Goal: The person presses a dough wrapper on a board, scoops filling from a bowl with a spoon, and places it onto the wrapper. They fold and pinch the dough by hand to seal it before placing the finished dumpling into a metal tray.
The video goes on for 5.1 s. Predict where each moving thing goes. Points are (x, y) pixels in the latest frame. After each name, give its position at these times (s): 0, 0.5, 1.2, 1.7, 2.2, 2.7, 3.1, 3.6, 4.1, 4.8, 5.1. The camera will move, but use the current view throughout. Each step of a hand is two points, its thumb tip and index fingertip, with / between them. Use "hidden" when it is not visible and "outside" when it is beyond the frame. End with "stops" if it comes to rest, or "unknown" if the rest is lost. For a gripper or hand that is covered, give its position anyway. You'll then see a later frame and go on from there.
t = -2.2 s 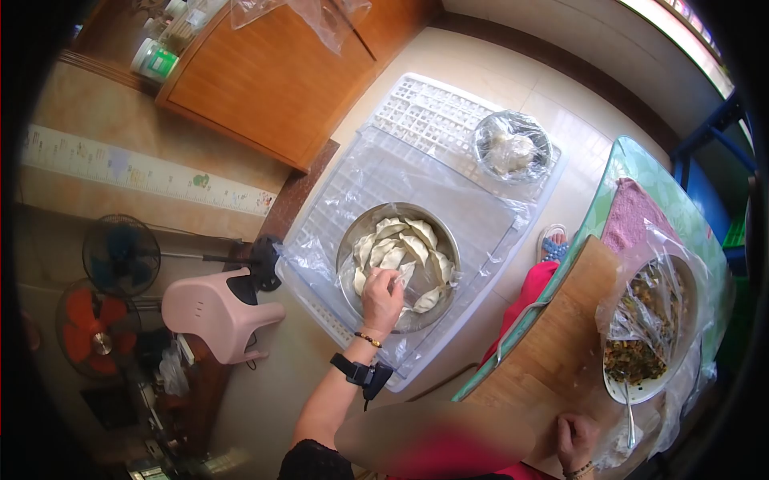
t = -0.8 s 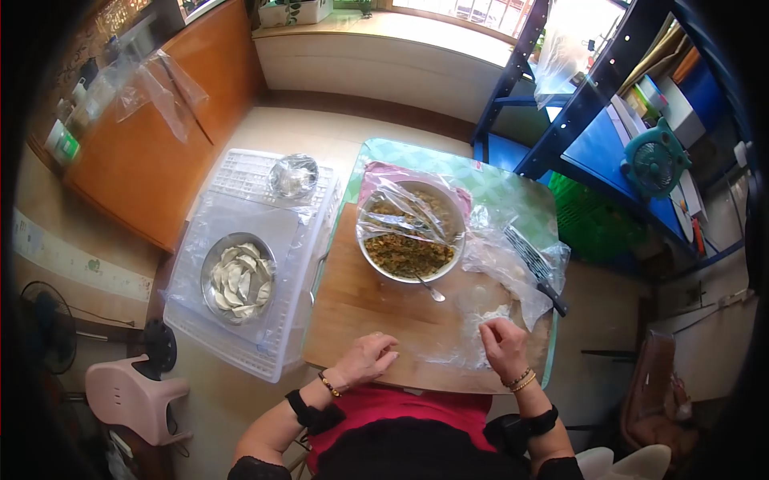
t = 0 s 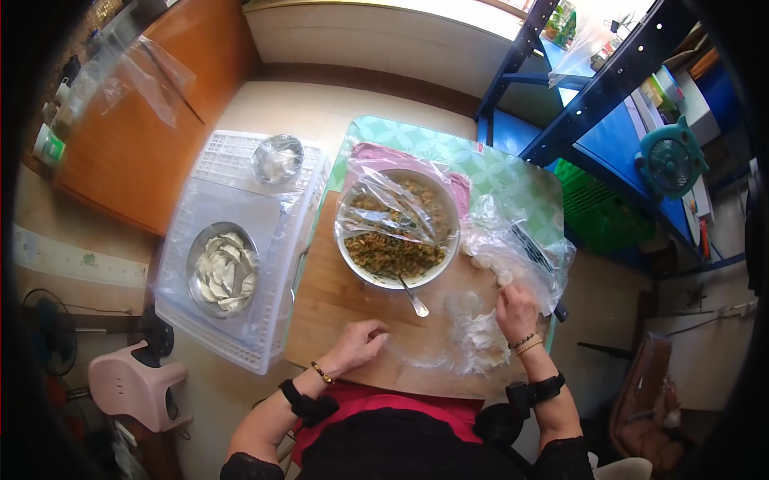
piece of dumpling dough: (505, 277) (502, 279) hidden hidden hidden (447, 315) (448, 321) (449, 328) (447, 332) (462, 330) (454, 330)
small clear glass cup: (461, 307) (461, 307) (461, 307) (465, 308) (524, 328) (465, 383) (460, 377) (462, 373) stops
left hand: (386, 335)/(386, 332) (380, 321)/(383, 322) (381, 319)/(384, 320) (442, 342)/(441, 328) (466, 331)/(464, 316) (446, 309)/(435, 311) (449, 330)/(447, 318) (452, 339)/(450, 321) (445, 341)/(445, 325) (457, 332)/(458, 324) (454, 335)/(452, 323)
right hand: (503, 297)/(503, 283) (503, 291)/(505, 277) (466, 328)/(474, 319) (463, 312)/(475, 280) (545, 326)/(525, 319) (475, 388)/(453, 372) (468, 378)/(449, 367) (470, 379)/(452, 366) stops

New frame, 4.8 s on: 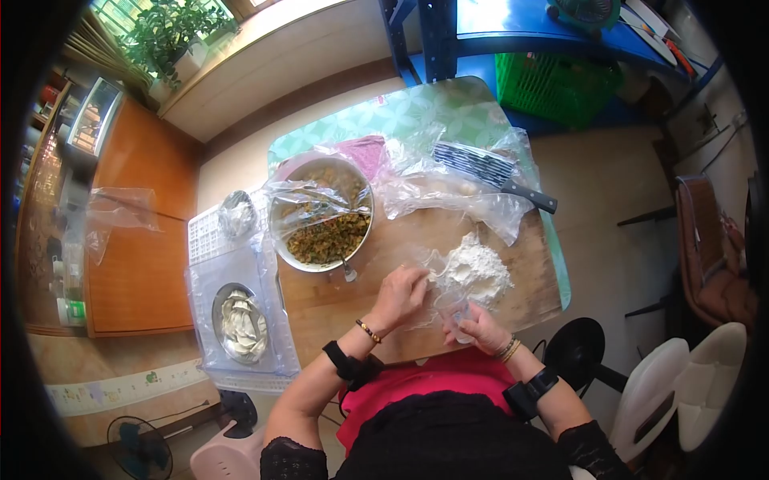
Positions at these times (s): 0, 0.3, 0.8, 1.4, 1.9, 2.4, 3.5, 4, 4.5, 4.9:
piece of dumpling dough: (430, 276) (426, 278) (428, 296) (411, 299) (415, 304) hidden hidden hidden (398, 314) (398, 311)
small clear glass cup: (455, 316) (455, 314) (456, 315) (459, 317) (459, 316) (459, 316) (459, 327) (455, 327) (407, 311) (408, 287)
left hand: (425, 280)/(424, 271) (428, 284)/(420, 273) (430, 306)/(429, 286) (413, 300)/(404, 294) (422, 314)/(414, 292) (440, 311)/(430, 270) (445, 276)/(423, 245) (442, 264)/(419, 239) (370, 326)/(372, 315) (392, 329)/(379, 316)
right hand: (459, 323)/(447, 312) (460, 322)/(447, 311) (463, 322)/(447, 310) (464, 321)/(448, 309) (465, 320)/(448, 309) (466, 318)/(447, 305) (462, 323)/(448, 305) (454, 326)/(446, 301) (411, 325)/(396, 293) (389, 299)/(393, 258)

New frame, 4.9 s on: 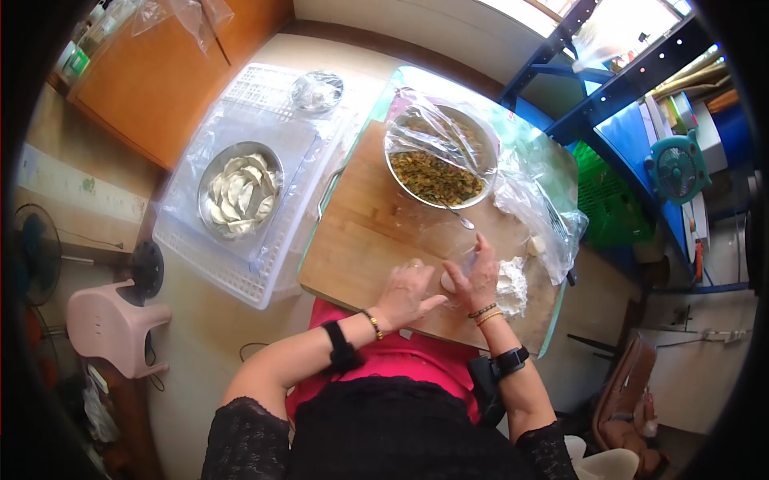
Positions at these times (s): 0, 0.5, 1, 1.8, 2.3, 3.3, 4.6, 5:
piece of dumpling dough: (449, 281) (448, 277) (453, 276) (468, 262) (489, 255) (463, 279) (456, 274) (452, 272)
small clear glass cup: (467, 266) (460, 277) (460, 286) (515, 290) (518, 304) (489, 263) (470, 269) (464, 267)
left hand: (437, 292)/(432, 275) (437, 290)/(439, 270) (440, 284)/(445, 266) (458, 286)/(463, 265) (472, 266)/(485, 250) (443, 328)/(458, 297) (439, 337)/(456, 307) (446, 331)/(456, 299)
right hand: (445, 265)/(475, 235) (443, 282)/(465, 248) (457, 280)/(477, 247) (504, 290)/(533, 270) (506, 309)/(535, 287) (471, 271)/(503, 243) (453, 282)/(471, 246) (454, 275)/(473, 239)

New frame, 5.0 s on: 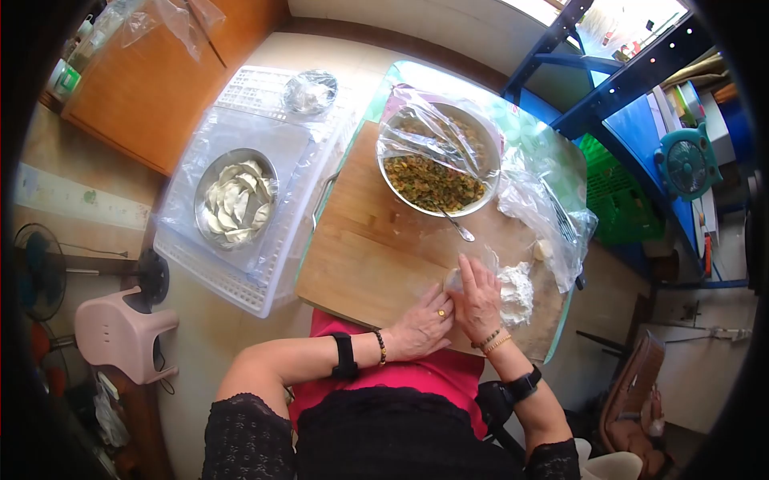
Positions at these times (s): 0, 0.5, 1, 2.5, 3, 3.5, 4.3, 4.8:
piece of dumpling dough: (453, 282) (456, 285) (454, 287) (435, 273) (450, 282) (445, 282) (446, 278) (441, 276)
small clear glass cup: (465, 277) (469, 285) (475, 268) (455, 273) (477, 263) (477, 262) (466, 283) (459, 280)
left hand: (447, 342)/(458, 309) (443, 340)/(453, 305) (440, 342)/(452, 306) (436, 337)/(441, 301) (443, 333)/(450, 296) (438, 343)/(446, 308) (441, 344)/(452, 309) (443, 344)/(453, 309)
right hand: (456, 285)/(475, 248) (460, 288)/(473, 251) (461, 282)/(488, 247) (439, 276)/(451, 239) (465, 268)/(489, 231) (458, 270)/(487, 236) (451, 291)/(463, 254) (446, 283)/(464, 246)

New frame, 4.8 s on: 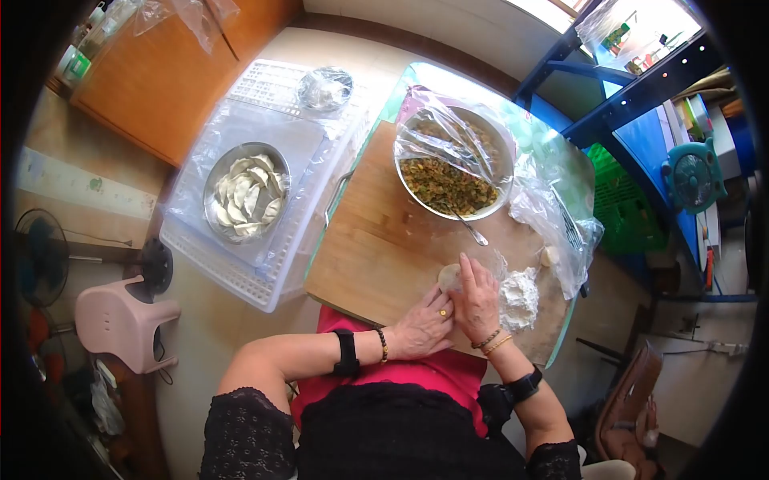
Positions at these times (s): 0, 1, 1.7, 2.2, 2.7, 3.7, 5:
small clear glass cup: (469, 283) (479, 274) (459, 282) (460, 271) (485, 275) (482, 255) (484, 265)
left hand: (449, 345)/(461, 311) (451, 340)/(459, 304) (443, 346)/(451, 311) (433, 339)/(440, 301) (449, 337)/(462, 300) (448, 340)/(455, 304) (447, 342)/(457, 306)
right hand: (455, 286)/(475, 249) (470, 283)/(494, 247) (447, 285)/(471, 251) (440, 278)/(457, 242) (474, 284)/(496, 249) (463, 264)/(490, 228) (471, 270)/(498, 238)

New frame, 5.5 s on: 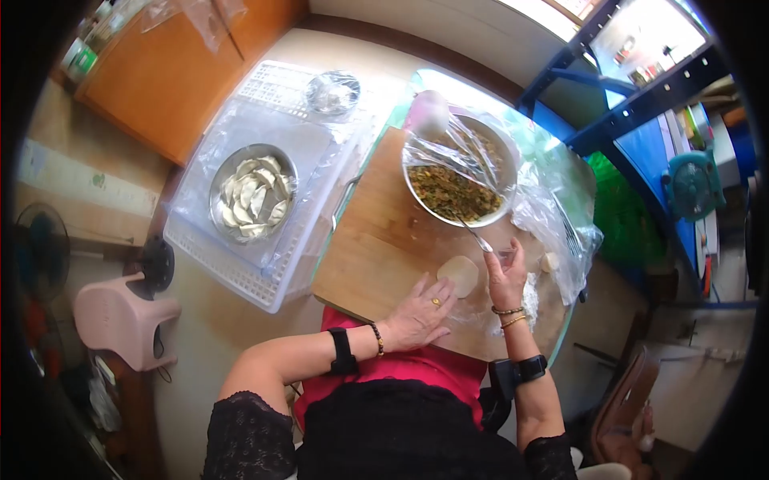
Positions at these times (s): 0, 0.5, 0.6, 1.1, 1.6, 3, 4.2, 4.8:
piece of dumpling dough: (458, 276) (458, 278) (458, 278) (452, 286) (497, 270) (456, 295) (447, 288) (440, 290)
small clear glass cup: (502, 258) (535, 324) (542, 327) (533, 329) (542, 343) (476, 299) (462, 277) (469, 262)
left hand: (446, 335)/(454, 301) (465, 365)/(488, 337) (472, 356)/(494, 326) (463, 310)/(471, 274) (502, 288)/(518, 261) (433, 355)/(448, 331) (438, 355)/(447, 325) (437, 346)/(443, 314)
right hand: (485, 253)/(510, 238) (528, 323)/(544, 306) (535, 327)/(550, 310) (524, 333)/(540, 314) (532, 345)/(549, 328) (447, 305)/(477, 272) (447, 284)/(471, 249) (446, 272)/(477, 240)

